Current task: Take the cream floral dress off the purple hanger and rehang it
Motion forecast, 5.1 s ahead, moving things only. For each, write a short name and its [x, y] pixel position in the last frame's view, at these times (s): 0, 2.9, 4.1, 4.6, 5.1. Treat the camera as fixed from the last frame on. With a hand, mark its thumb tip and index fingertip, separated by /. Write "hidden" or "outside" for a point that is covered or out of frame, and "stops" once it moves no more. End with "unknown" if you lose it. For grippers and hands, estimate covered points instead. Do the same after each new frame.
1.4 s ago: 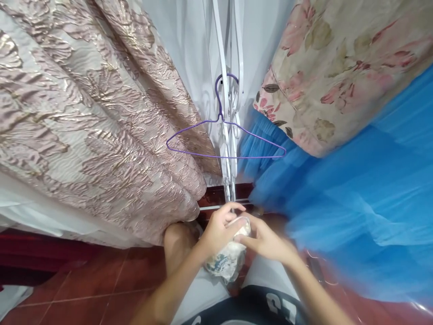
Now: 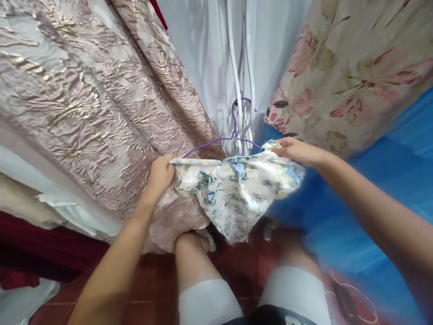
cream dress with blue flowers: [235, 190] [239, 195] [253, 192] [242, 190] [243, 188]
left hand: [172, 163]/[177, 166] [194, 220]/[208, 209] [251, 236]/[254, 235] [256, 239]/[257, 244] [249, 230]/[251, 230]
right hand: [264, 154]/[277, 156] [250, 228]/[249, 230] [254, 230]/[253, 240] [249, 170]/[248, 178] [256, 158]/[253, 165]

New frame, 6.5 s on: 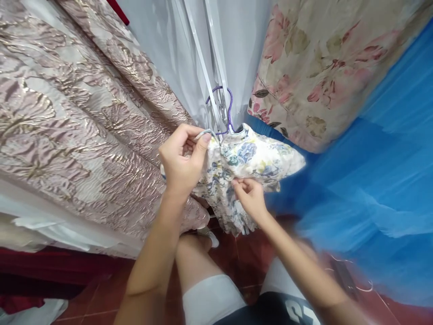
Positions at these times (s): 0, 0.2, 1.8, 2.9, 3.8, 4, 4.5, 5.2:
cream dress with blue flowers: [233, 172] [233, 182] [266, 218] [253, 203] [223, 175] [220, 173] [233, 188] [274, 210]
purple wire hanger: [229, 132] [229, 132] [229, 132] [229, 132] [229, 132] [220, 137] [227, 141] [249, 163]
left hand: [207, 133]/[205, 137] [217, 145]/[215, 146] [253, 209]/[257, 212] [217, 238]/[216, 235] [152, 168]/[156, 166] [147, 160]/[152, 160] [192, 147]/[191, 132] [219, 160]/[224, 159]
right hand: [233, 180]/[233, 188] [232, 166]/[232, 171] unknown

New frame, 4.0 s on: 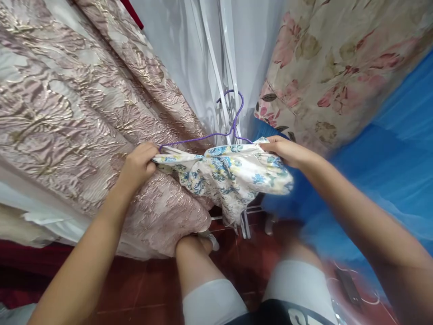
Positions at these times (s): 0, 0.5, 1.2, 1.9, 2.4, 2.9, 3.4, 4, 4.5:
cream dress with blue flowers: [227, 176] [240, 192] [283, 216] hidden hidden [218, 197] [221, 197] [232, 188] [230, 191]
purple wire hanger: [229, 141] [234, 144] [256, 168] hidden hidden [218, 148] stops
left hand: [154, 161]/[158, 161] [200, 149]/[200, 134] [226, 163]/[231, 162] unknown
right hand: [253, 150]/[265, 152] [277, 144]/[273, 142] [325, 226]/[312, 227] [255, 295]/[239, 292] [244, 273]/[236, 276] [233, 209]/[237, 208] [232, 214]/[234, 220] [238, 221]/[242, 226] [235, 203]/[235, 215]

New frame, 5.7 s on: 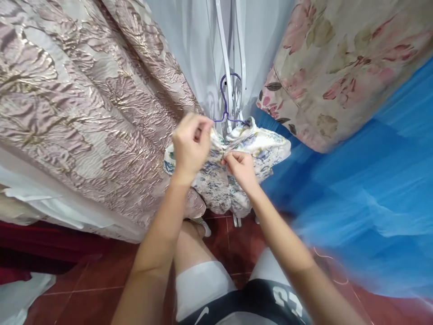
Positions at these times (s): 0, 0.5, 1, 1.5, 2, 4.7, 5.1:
cream dress with blue flowers: [227, 172] [233, 172] [238, 239] [279, 232] [243, 186] [226, 181] [234, 176]
left hand: [207, 123]/[209, 130] [173, 163]/[176, 166] [246, 201]/[249, 205] [255, 266]/[254, 260] [203, 200]/[207, 200] [186, 188]/[203, 185] [215, 203]/[214, 200]
right hand: [224, 156]/[224, 168] [231, 202]/[234, 214] [241, 214]/[234, 221] [293, 196]/[295, 198] [247, 131]/[254, 137] [246, 205]/[243, 204] [234, 199]/[235, 204]

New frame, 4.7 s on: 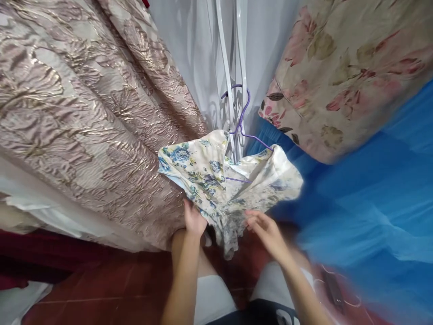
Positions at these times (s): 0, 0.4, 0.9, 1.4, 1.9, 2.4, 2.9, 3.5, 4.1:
cream dress with blue flowers: [227, 190] [235, 185] [242, 185] [246, 190] [245, 188] [246, 183] [251, 179] [280, 178] [276, 221]
left hand: [185, 197]/[203, 193] [215, 213]/[215, 209] [244, 222]/[246, 218] [249, 228]/[252, 230] [231, 178]/[235, 166] [238, 134]/[235, 142] [181, 158]/[183, 162] [284, 198]/[285, 197] [281, 205]/[282, 206]
right hand: [247, 217]/[244, 215] [235, 209]/[236, 215] [246, 220]/[246, 229] [252, 170]/[254, 182] [255, 153]/[252, 159] [241, 164]/[246, 171] [246, 204]/[248, 209] [267, 194]/[266, 182] [284, 205]/[275, 203]

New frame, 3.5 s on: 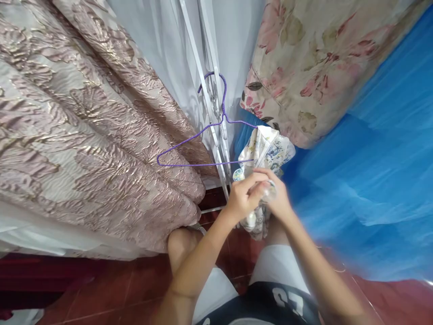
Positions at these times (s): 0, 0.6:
cream dress with blue flowers: [264, 167] [263, 208]
left hand: [267, 185]/[269, 185] [266, 192]/[267, 194]
right hand: [253, 184]/[252, 173] [270, 192]/[263, 191]

